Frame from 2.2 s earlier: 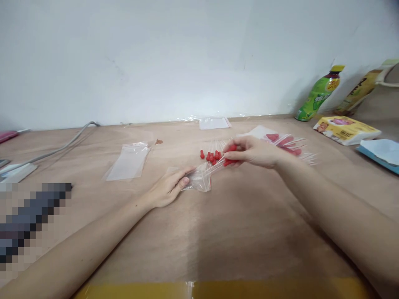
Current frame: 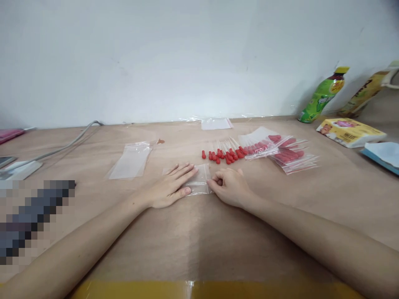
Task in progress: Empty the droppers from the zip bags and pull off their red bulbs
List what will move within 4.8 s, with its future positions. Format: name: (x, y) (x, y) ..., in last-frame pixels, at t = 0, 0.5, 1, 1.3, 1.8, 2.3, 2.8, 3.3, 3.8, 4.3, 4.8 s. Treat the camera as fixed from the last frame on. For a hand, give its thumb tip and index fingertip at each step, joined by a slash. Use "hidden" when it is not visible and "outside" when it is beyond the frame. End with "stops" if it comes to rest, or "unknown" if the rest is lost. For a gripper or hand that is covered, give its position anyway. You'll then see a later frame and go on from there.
clear zip bag: (190, 180) (187, 180) (133, 155) (134, 158) stops
clear zip bag: (259, 144) (259, 144) (257, 144) (256, 143) (270, 121) (198, 178) (213, 177) (213, 180) (217, 185) (214, 185) (216, 188)
left hand: (190, 192)/(199, 171) (183, 171)/(179, 167) (137, 151)/(128, 149) (138, 153)/(132, 149) (189, 167)/(187, 162) (189, 170)/(193, 164) (201, 175)/(200, 162) (204, 183)/(202, 174) (205, 184)/(204, 179) (205, 181)/(202, 180) (201, 178)/(199, 184)
right hand: (210, 181)/(216, 190) (255, 142)/(263, 141) (267, 146)/(269, 148) (267, 142)/(269, 144) (278, 109)/(278, 111) (202, 186)/(211, 189) (211, 188)/(210, 179) (213, 191)/(208, 183) (203, 174)/(197, 177) (203, 175)/(202, 179) (201, 177)/(199, 179)

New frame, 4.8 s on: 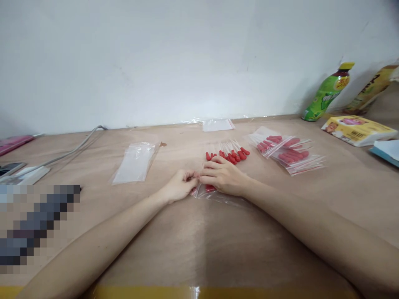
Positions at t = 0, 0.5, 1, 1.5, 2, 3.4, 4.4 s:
clear zip bag: (218, 192) (220, 197) (219, 192) (218, 184) (219, 183) (221, 183) (217, 182)
bunch of red-bulb droppers: hidden hidden hidden (212, 187) (213, 184) (203, 182) (194, 150)
left hand: (203, 180)/(202, 186) (203, 180)/(200, 185) (194, 179)/(194, 179) (200, 181)/(203, 181) (208, 189)/(205, 179) (203, 184)/(205, 184) (196, 151)/(197, 151)
right hand: (204, 180)/(201, 182) (203, 179)/(202, 182) (206, 179)/(200, 181) (229, 188)/(230, 181) (226, 183)/(227, 178) stops

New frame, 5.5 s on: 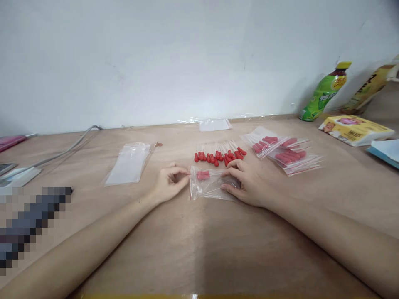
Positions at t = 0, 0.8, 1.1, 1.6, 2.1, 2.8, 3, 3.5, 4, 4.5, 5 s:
clear zip bag: (213, 184) (212, 186) (211, 186) (210, 186) (211, 186) (210, 191) (211, 192) (216, 199) (119, 162) (123, 168) (123, 168)
clear zip bag: (262, 142) (262, 142) (262, 142) (262, 142) (262, 142) (262, 142) (262, 142) (262, 142) (264, 144) (259, 139) (201, 201)
pair of red-bulb droppers: (206, 175) (196, 177) (177, 165) (180, 149) (190, 156) stops
left hand: (190, 174)/(191, 173) (195, 183)/(193, 174) (174, 168)/(173, 160) (172, 154)/(180, 150) (184, 160)/(193, 152) (195, 204)/(199, 177) (190, 206)/(195, 180) (185, 192)/(190, 170) (123, 134)/(119, 128) (148, 140)/(145, 134) (199, 189)/(200, 176)
right hand: (224, 186)/(222, 177) (224, 191)/(218, 179) (224, 190)/(219, 179) (224, 190)/(218, 179) (224, 190)/(218, 180) (224, 206)/(214, 179) (227, 204)/(218, 178) (267, 132)/(281, 130) (270, 136)/(277, 137) (272, 109)/(276, 103) (213, 186)/(211, 176)

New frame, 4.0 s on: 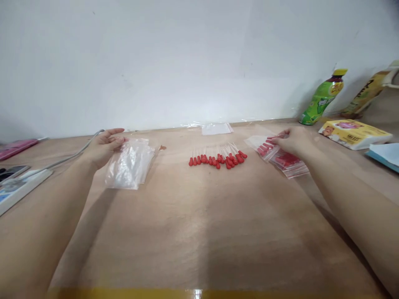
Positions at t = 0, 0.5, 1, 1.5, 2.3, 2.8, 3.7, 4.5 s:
clear zip bag: (264, 147) (257, 143) (204, 201) (199, 205) (214, 219) (213, 219) (213, 223) (208, 220)
left hand: (130, 138)/(126, 132) (153, 143)/(151, 138) (202, 191)/(203, 178) (202, 178)/(211, 169) (207, 186)/(203, 190) (207, 187)/(203, 188) (207, 190)/(203, 191) (205, 186)/(201, 188)
right hand: (271, 139)/(278, 140) (271, 115)/(275, 109) (216, 187)/(213, 178) (214, 181)/(208, 173) (210, 182)/(212, 183) (210, 185)/(214, 183) (211, 186)/(212, 188) (210, 188)/(218, 185)

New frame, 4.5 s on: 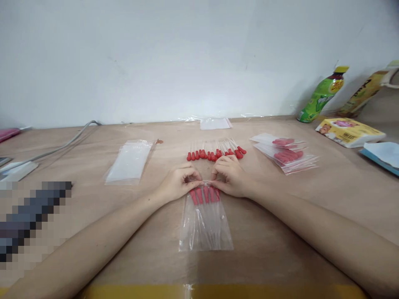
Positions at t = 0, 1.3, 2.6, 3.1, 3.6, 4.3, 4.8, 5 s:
clear zip bag: (206, 215) (213, 210) (226, 218) (219, 208) (212, 183) stops
left hand: (202, 182)/(198, 183) (203, 180)/(205, 179) (202, 189)/(209, 192) (195, 183)/(199, 185) (191, 182)/(191, 183) (200, 197)/(204, 181) (199, 186)/(203, 183) (196, 183)/(197, 185)
right hand: (208, 183)/(216, 181) (213, 175)/(212, 179) (210, 183)/(209, 187) (216, 182)/(217, 183) (225, 191)/(222, 180) (229, 185)/(226, 177) stops

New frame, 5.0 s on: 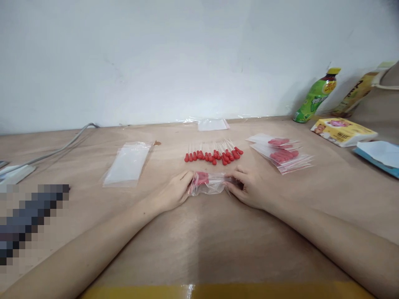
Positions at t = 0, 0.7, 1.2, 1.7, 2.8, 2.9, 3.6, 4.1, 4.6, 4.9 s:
bunch of red-bulb droppers: (199, 182) (192, 172) (154, 140) (181, 156) stops
pair of red-bulb droppers: (205, 176) (204, 175) (204, 175) (204, 175) (204, 175) (204, 175) (205, 178) (198, 174) (132, 138) (166, 146)
left hand: (194, 184)/(194, 186) (192, 174)/(195, 170) (154, 143)/(154, 140) (182, 161)/(183, 154) (193, 184)/(198, 177) (197, 182)/(200, 175) (199, 185)/(198, 176) (194, 177)/(192, 170) (134, 136)/(129, 129) (163, 149)/(166, 148)
right hand: (227, 183)/(224, 178) (227, 183)/(225, 180) (225, 188)/(222, 178) (227, 189)/(222, 179) (231, 193)/(223, 176) stops

